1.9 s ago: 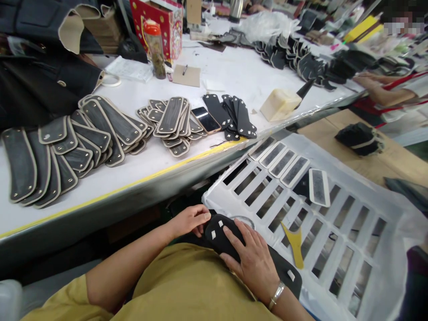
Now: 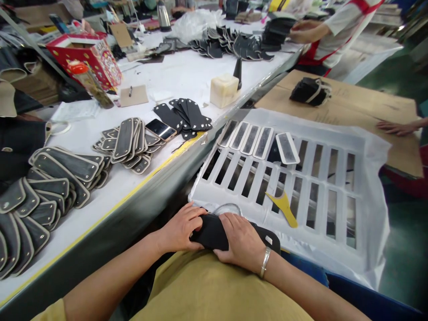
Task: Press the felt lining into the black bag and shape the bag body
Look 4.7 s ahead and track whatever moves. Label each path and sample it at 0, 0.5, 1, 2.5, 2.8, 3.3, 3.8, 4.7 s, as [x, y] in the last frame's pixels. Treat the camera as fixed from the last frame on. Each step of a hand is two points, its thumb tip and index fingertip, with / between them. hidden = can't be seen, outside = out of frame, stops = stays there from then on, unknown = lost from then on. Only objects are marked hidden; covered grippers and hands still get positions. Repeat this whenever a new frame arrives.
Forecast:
left hand: [202, 249]/[198, 233] [198, 248]/[209, 212] [206, 253]/[217, 218] [196, 245]/[196, 204] [196, 239]/[194, 204] [234, 257]/[244, 235] [228, 250]/[245, 216] [229, 257]/[239, 220]
right hand: [218, 249]/[219, 219] [217, 248]/[217, 219] [216, 249]/[217, 220] [202, 222]/[211, 218] [210, 223]/[216, 215] [282, 245]/[288, 260] [274, 246]/[276, 257] [277, 248]/[293, 270]

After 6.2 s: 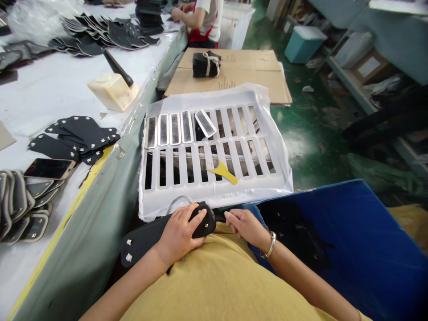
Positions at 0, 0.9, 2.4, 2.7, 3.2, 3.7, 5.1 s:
left hand: [200, 232]/[206, 212] [200, 232]/[206, 212] [203, 221]/[200, 193] [201, 211]/[204, 190] [190, 210]/[193, 198] [168, 253]/[164, 216] [162, 248]/[162, 222]
right hand: [224, 214]/[229, 227] [211, 222]/[218, 230] [210, 221]/[215, 219] [210, 217]/[212, 213] [205, 211]/[210, 210] [195, 242]/[185, 214] [190, 238]/[173, 215]

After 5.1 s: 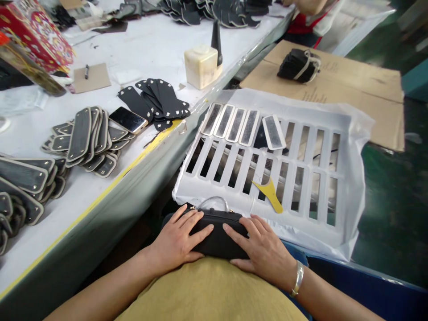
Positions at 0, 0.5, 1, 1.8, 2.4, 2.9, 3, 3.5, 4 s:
black bag with metal studs: [214, 235] [214, 240] [205, 237] [203, 245] [201, 240] [196, 250] [196, 252] [203, 246] [200, 244]
left hand: [203, 253]/[211, 226] [196, 262]/[207, 228] [172, 229]/[175, 215] [171, 249]/[170, 212] [175, 255]/[167, 213] [159, 243]/[167, 219] [160, 244]/[167, 219] [162, 257]/[165, 219] [162, 253]/[161, 218]
right hand: [233, 259]/[224, 225] [228, 269]/[220, 233] [204, 264]/[197, 228] [182, 247]/[179, 214] [177, 251]/[181, 218] [167, 244]/[176, 219] [168, 246]/[175, 218] [216, 254]/[210, 220] [167, 249]/[170, 218]

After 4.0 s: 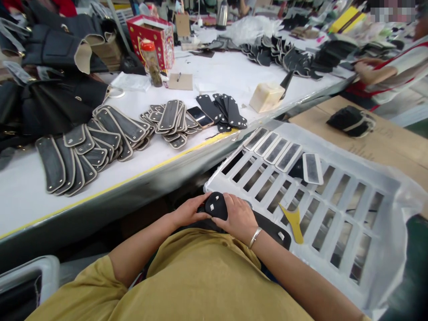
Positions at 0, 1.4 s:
left hand: [211, 217]/[215, 193] [214, 203]/[219, 193]
right hand: [214, 217]/[221, 195] [220, 202]/[217, 196]

